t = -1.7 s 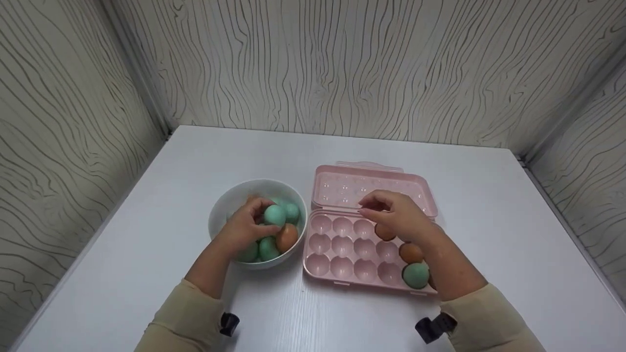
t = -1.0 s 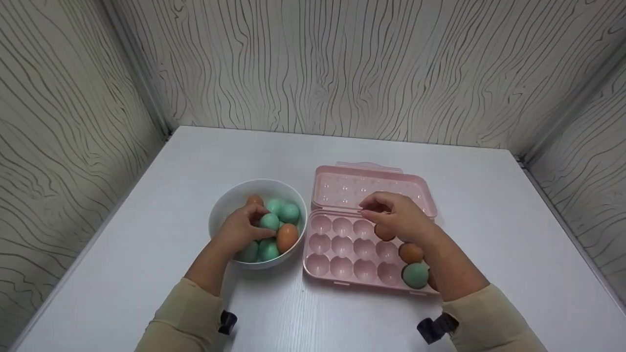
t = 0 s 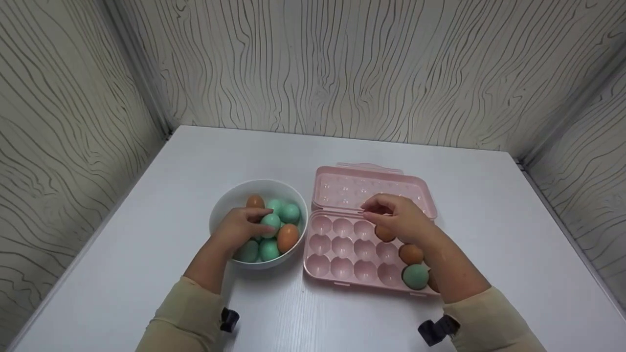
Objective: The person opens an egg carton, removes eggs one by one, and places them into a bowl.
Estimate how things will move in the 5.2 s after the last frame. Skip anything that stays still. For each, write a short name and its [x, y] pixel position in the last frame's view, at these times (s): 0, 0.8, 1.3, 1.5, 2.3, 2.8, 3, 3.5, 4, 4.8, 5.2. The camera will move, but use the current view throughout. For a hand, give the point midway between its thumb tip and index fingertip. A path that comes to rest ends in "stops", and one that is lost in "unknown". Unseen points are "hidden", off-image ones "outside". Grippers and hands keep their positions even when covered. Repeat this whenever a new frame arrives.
brown egg: [384, 233] [384, 233] [384, 233] [384, 233] [384, 233] [385, 229] [385, 229] [386, 228] [386, 218] [353, 214] [346, 211]
left hand: [282, 229] [277, 219] [296, 207] [308, 210] [322, 214] [324, 214] [325, 214] [331, 216] [339, 221] [359, 222] [358, 220]
right hand: [369, 222] [376, 220] [392, 220] [397, 221] [395, 232] [387, 237] [387, 237] [390, 234] [390, 225] [357, 223] [350, 221]

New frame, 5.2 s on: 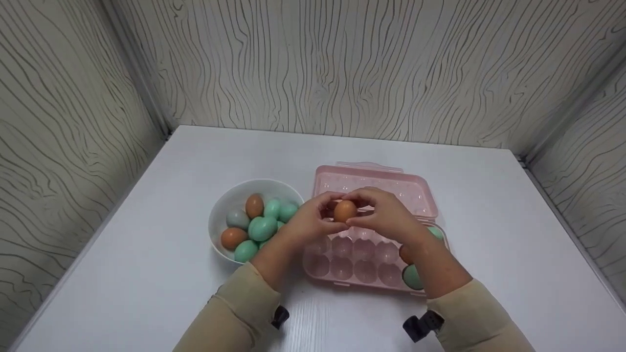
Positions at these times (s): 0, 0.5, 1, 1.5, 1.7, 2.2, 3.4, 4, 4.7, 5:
brown egg: [344, 211] [325, 205] [290, 194] [269, 194] [264, 197] [262, 202] [258, 206] stops
left hand: [358, 220] [338, 214] [303, 203] [283, 203] [278, 204] [274, 209] [267, 204] [264, 193] [296, 197] [299, 202]
right hand: [350, 221] [355, 214] [361, 215] [363, 217] [363, 217] [364, 217] [368, 217] [375, 215] [416, 228] [430, 255]

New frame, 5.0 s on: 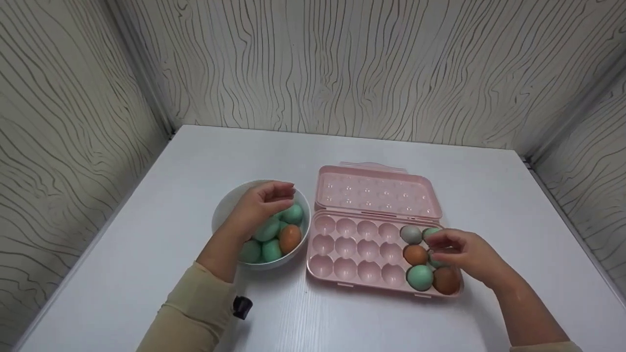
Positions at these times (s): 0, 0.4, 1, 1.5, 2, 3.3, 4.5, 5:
mint green egg: [420, 278] [420, 278] [418, 278] [419, 277] [425, 253] [354, 212] [299, 197] [262, 198]
left hand: [303, 202] [308, 209] [312, 209] [312, 208] [313, 206] [360, 221] [311, 205] [275, 207]
right hand: [434, 256] [434, 274] [423, 282] [423, 287] [430, 259] [359, 221] [368, 215] [379, 214]

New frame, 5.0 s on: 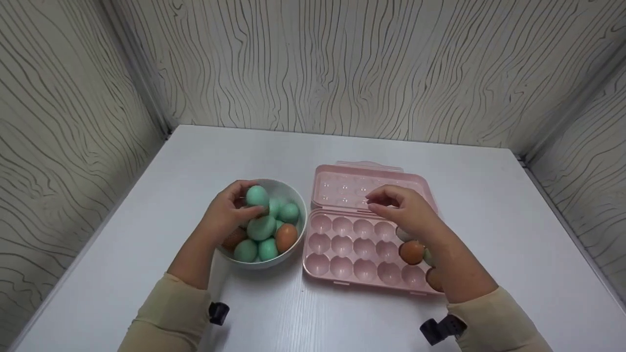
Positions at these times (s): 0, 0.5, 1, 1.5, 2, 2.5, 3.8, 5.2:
mint green egg: [257, 198] [241, 209] [244, 210] [244, 215] stops
left hand: [271, 206] [255, 216] [257, 216] [258, 218] [256, 216] [253, 200] [286, 204] [290, 208]
right hand: [374, 212] [379, 211] [380, 212] [380, 213] [379, 213] [383, 214] [423, 255] [416, 257]

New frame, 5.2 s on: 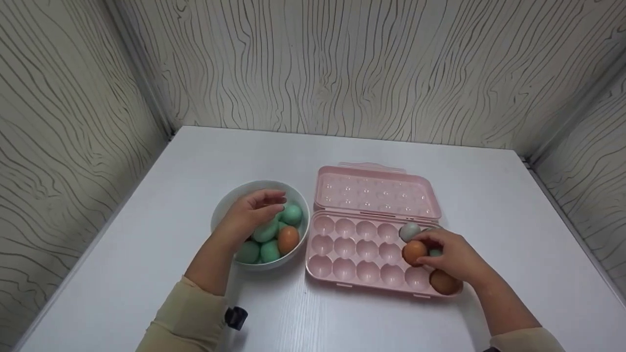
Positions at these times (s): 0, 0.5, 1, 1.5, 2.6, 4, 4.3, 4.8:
brown egg: [415, 252] [419, 236] [403, 224] [369, 218] [335, 216] [242, 193] [242, 194] [242, 198]
left hand: [293, 209] [298, 209] [314, 211] [338, 222] [347, 224] [256, 200] stops
right hand: [420, 259] [424, 242] [408, 230] [376, 226] [352, 224] [377, 217] stops

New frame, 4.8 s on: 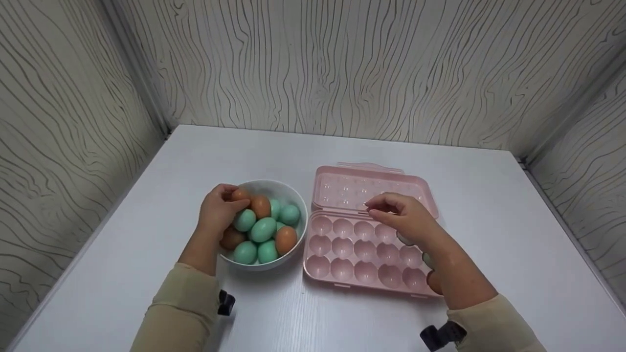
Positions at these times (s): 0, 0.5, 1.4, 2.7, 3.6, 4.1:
left hand: [253, 203] [249, 200] [261, 190] [318, 216] [323, 219] [326, 220]
right hand: [375, 219] [377, 219] [390, 215] [415, 236] stops

